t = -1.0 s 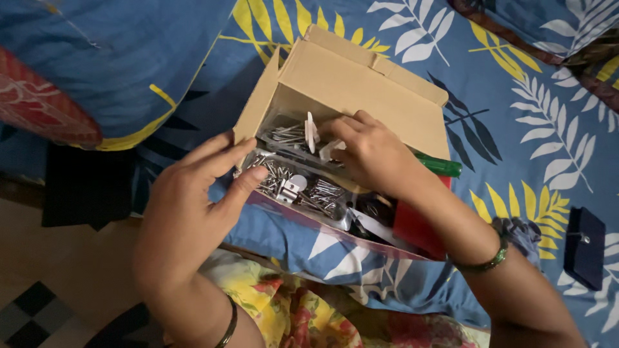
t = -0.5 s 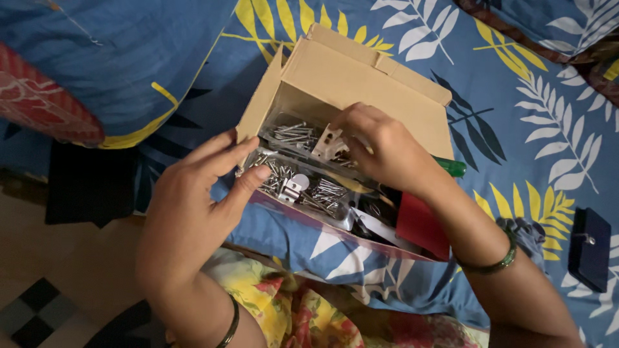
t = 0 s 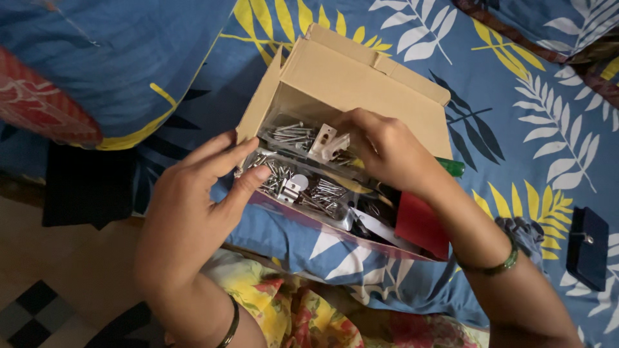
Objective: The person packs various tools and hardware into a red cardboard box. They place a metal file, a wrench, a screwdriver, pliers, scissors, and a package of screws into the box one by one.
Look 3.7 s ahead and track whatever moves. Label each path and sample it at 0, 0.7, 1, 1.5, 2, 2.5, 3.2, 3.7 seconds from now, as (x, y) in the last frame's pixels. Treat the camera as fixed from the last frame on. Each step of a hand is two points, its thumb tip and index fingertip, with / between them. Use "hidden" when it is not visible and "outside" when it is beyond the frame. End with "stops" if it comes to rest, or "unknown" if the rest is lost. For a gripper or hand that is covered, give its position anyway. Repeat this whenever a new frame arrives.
white plastic bracket: (324, 142) (323, 144) (323, 143) (324, 143) (320, 151) (324, 146) (321, 145) (312, 146)
right hand: (352, 139)/(339, 128) (355, 154)/(333, 141) (348, 161)/(345, 152) (360, 158)/(343, 146) (335, 158)/(324, 142) (351, 160)/(336, 144) (348, 153)/(333, 139) (326, 164)/(318, 140)

